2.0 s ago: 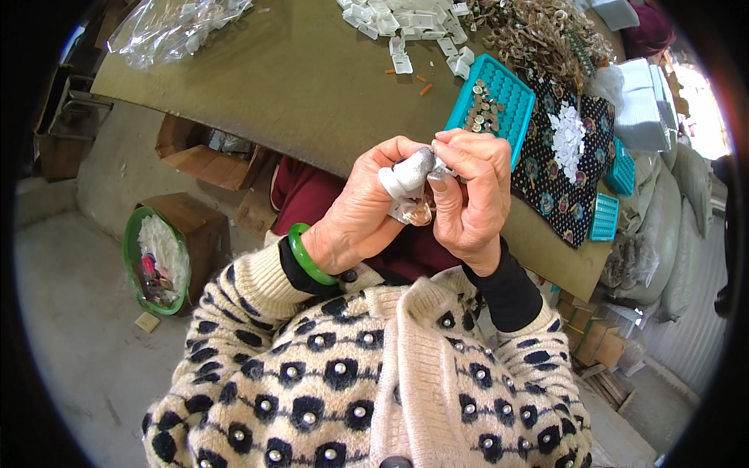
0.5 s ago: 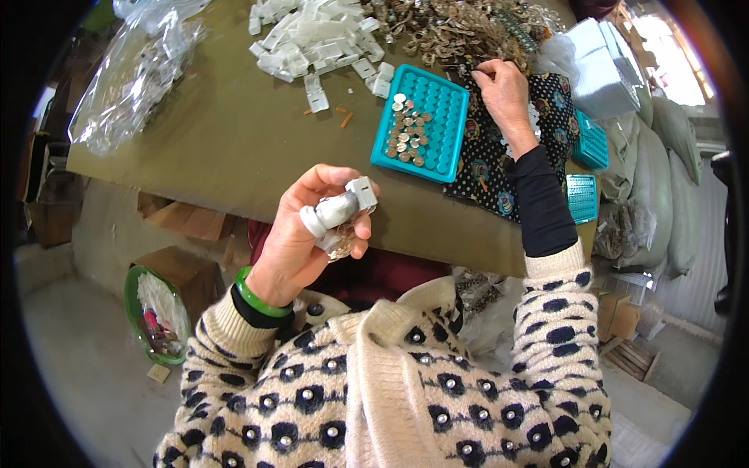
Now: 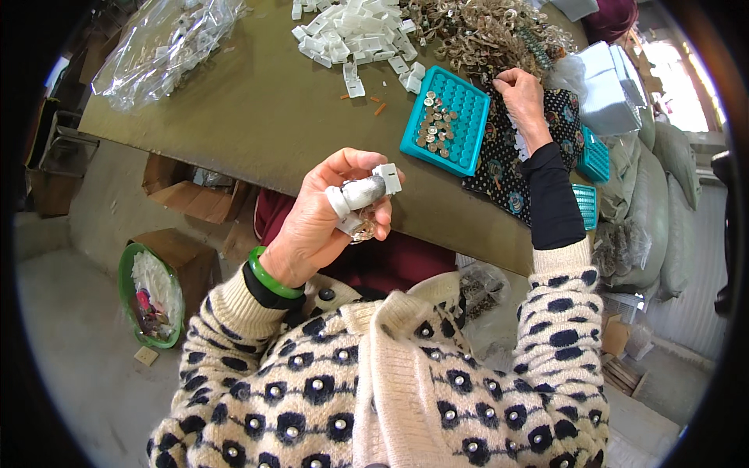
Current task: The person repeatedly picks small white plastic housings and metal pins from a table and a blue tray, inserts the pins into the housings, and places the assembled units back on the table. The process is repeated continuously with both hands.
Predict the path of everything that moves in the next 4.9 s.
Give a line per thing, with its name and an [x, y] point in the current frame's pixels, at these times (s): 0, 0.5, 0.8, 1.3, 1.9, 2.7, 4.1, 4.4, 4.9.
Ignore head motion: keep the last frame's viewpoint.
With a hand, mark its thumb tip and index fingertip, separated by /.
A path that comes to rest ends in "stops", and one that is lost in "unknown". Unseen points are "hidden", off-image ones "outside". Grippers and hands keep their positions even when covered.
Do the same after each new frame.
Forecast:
white plastic battery housing with coiled wire: [387, 178] [390, 183] [388, 183] [395, 181] [322, 143] hidden hidden hidden hidden
white hinged plastic housing: hidden hidden hidden hidden hidden hidden [422, 171] [407, 151] [387, 145]
small white plastic tab: hidden [417, 173] [400, 177] [404, 176] hidden hidden hidden hidden hidden
left hand: [365, 175]/[382, 157] [362, 177]/[382, 161] [359, 180]/[381, 164] [376, 173]/[390, 160] [374, 152]/[365, 136] [305, 78]/[313, 63] [418, 183]/[426, 165] [399, 158]/[406, 143] [393, 157]/[392, 141]
right hand: [494, 81]/[498, 80] [420, 171]/[428, 167] [402, 177]/[413, 173] [412, 180]/[416, 173] [429, 197]/[429, 191] [388, 203]/[389, 195] [432, 158]/[433, 144] [484, 80]/[488, 76] [504, 71]/[508, 69]

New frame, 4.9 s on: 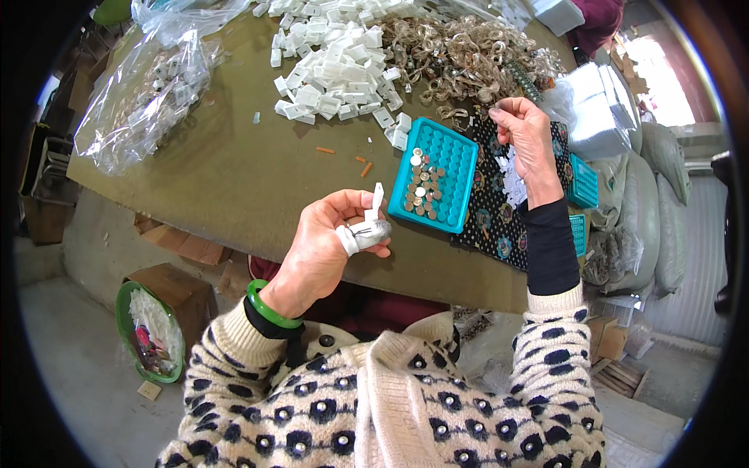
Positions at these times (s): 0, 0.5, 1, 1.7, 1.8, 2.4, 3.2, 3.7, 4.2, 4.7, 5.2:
white hinged plastic housing: [374, 207] [377, 173] [360, 194] [343, 204] [341, 204] [347, 203] [364, 206] [374, 210] [372, 210] [370, 211] [362, 206]
coiled wire bundle with metal contact: hidden [439, 139] [409, 201] [410, 241] [411, 244] [414, 251] [438, 236] [427, 255] [416, 247] [411, 253] [411, 233]
left hand: [380, 222]/[379, 201] [393, 198]/[370, 166] [374, 216]/[357, 191] [361, 226]/[346, 201] [360, 227]/[348, 202] [363, 222]/[351, 198] [364, 231]/[372, 194] [362, 237]/[370, 201] [370, 240]/[362, 215] [375, 228]/[363, 208] [353, 215]/[362, 204]
right hand: [492, 109]/[496, 106] [424, 166]/[426, 162] [426, 209]/[435, 184] [392, 231]/[394, 224] [389, 229]/[391, 227] [388, 234]/[390, 221] [402, 225]/[407, 221] [408, 229]/[407, 222] [394, 237]/[392, 227] [397, 229]/[392, 228] [391, 232]/[398, 215]

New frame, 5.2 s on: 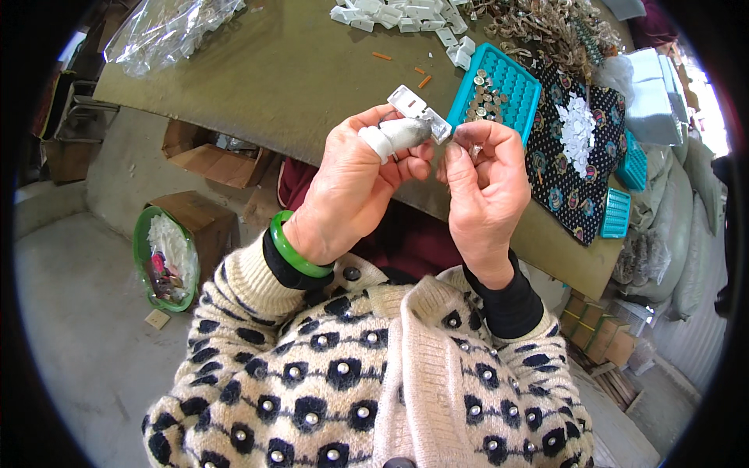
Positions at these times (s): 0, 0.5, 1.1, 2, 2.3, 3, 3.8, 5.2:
white hinged plastic housing: [420, 115] [429, 113] [444, 137] [435, 114] [434, 107] [446, 124] [429, 120] [444, 129]
coiled wire bundle with metal contact: [473, 153] hidden hidden [442, 156] [444, 148] [440, 157] [434, 167] hidden
silver button cell: hidden hidden hidden [495, 97] [497, 96] [445, 137] hidden hidden
left hand: [409, 120]/[420, 114] [426, 131]/[429, 107] [435, 164]/[439, 137] [430, 131]/[437, 116] [432, 128]/[436, 102] [439, 155]/[442, 125] [421, 130]/[424, 122] [424, 143]/[434, 133]
right hand: [449, 149]/[460, 132] [457, 142]/[461, 119] [456, 151]/[451, 140] [503, 102]/[500, 93] [504, 101]/[503, 93] [464, 147]/[457, 128] [491, 75]/[492, 70] [447, 151]/[460, 144]

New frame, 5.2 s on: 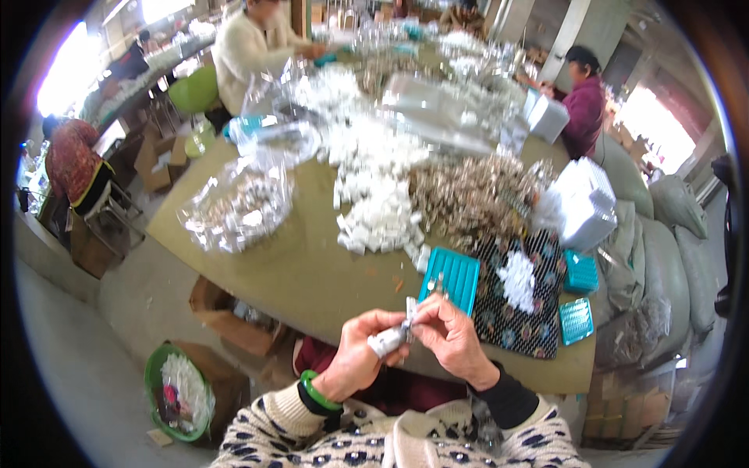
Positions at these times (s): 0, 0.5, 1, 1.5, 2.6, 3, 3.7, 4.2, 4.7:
white hinged plastic housing: [410, 316] [415, 350] [419, 384] [413, 347] [440, 329] [426, 338] [408, 331] [416, 333] [420, 336]
coiled wire bundle with metal contact: hidden hidden hidden hidden [436, 358] [433, 352] [427, 341] [432, 338] [434, 341]
left hand: [399, 326]/[405, 319] [405, 364]/[409, 349] [407, 394]/[415, 383] [404, 362]/[407, 351] [427, 335]/[433, 322] [411, 334]/[417, 331] [394, 331]/[401, 320] [405, 330]/[409, 321] [410, 334]/[414, 327]
right hand: [412, 328]/[418, 323] [419, 353]/[413, 340] [424, 385]/[414, 373] [419, 351]/[414, 323] [446, 319]/[449, 315] [421, 342]/[423, 325] [485, 299]/[484, 292] [512, 272]/[507, 269] [487, 283]/[487, 278]

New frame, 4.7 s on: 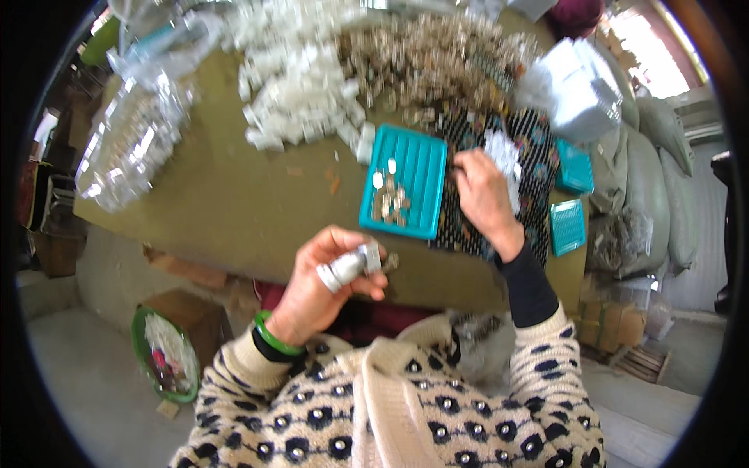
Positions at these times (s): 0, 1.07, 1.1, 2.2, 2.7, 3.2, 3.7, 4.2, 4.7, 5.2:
white hinged plastic housing: [370, 256] [339, 246] [338, 247] [378, 254] [385, 254] [350, 217] [351, 224] [335, 235] hidden hidden
coiled wire bundle with metal contact: [390, 262] [365, 225] [365, 226] hidden hidden [372, 245] [377, 248] hidden hidden hidden
coiled wire bundle with metal contact: hidden hidden hidden hidden hidden hidden hidden [452, 107] [380, 198] [374, 256]
small white plastic tab: hidden [369, 239] [364, 239] [387, 245] hidden hidden hidden hidden hidden hidden
left hand: [356, 255]/[361, 244] [311, 248]/[330, 224] [309, 247]/[330, 220] [358, 253]/[370, 234] [372, 248]/[379, 237] [331, 206]/[348, 200] [347, 222]/[354, 207] [335, 220]/[343, 209] [366, 230]/[359, 206] [347, 258]/[351, 248]
right hand: [459, 173]/[459, 166] [375, 241]/[380, 234] [367, 242]/[372, 235] [389, 247]/[397, 240] [398, 246]/[396, 246] [425, 114]/[422, 104] [432, 112]/[425, 102] [454, 93]/[459, 94] [381, 208]/[392, 205] [380, 248]/[381, 218]

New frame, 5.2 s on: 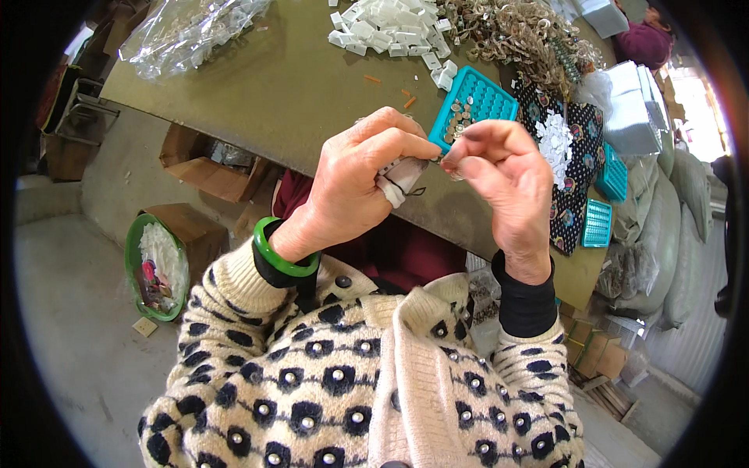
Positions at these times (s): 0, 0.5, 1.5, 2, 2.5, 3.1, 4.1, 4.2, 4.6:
coiled wire bundle with metal contact: [451, 167] [456, 173] [447, 168] [440, 170] [418, 143] [424, 142] [451, 178] [450, 186] [462, 184]
white hinged plastic housing: hidden hidden hidden [339, 59] [406, 114] [396, 120] [400, 120] [403, 121] [409, 131]
left hand: [418, 165]/[432, 151] [397, 146]/[414, 150] [419, 152]/[416, 143] [332, 57]/[334, 47] [400, 129]/[392, 129] [380, 138]/[394, 114] [404, 149]/[400, 124] [407, 148]/[402, 128] [392, 139]/[407, 135]
right hand: [462, 158]/[466, 133] [438, 165]/[445, 162] [452, 174]/[455, 166] [445, 177]/[446, 169] [427, 147]/[431, 141] [433, 147]/[434, 135] [426, 160]/[423, 146] [429, 166]/[426, 149] [439, 156]/[443, 153]

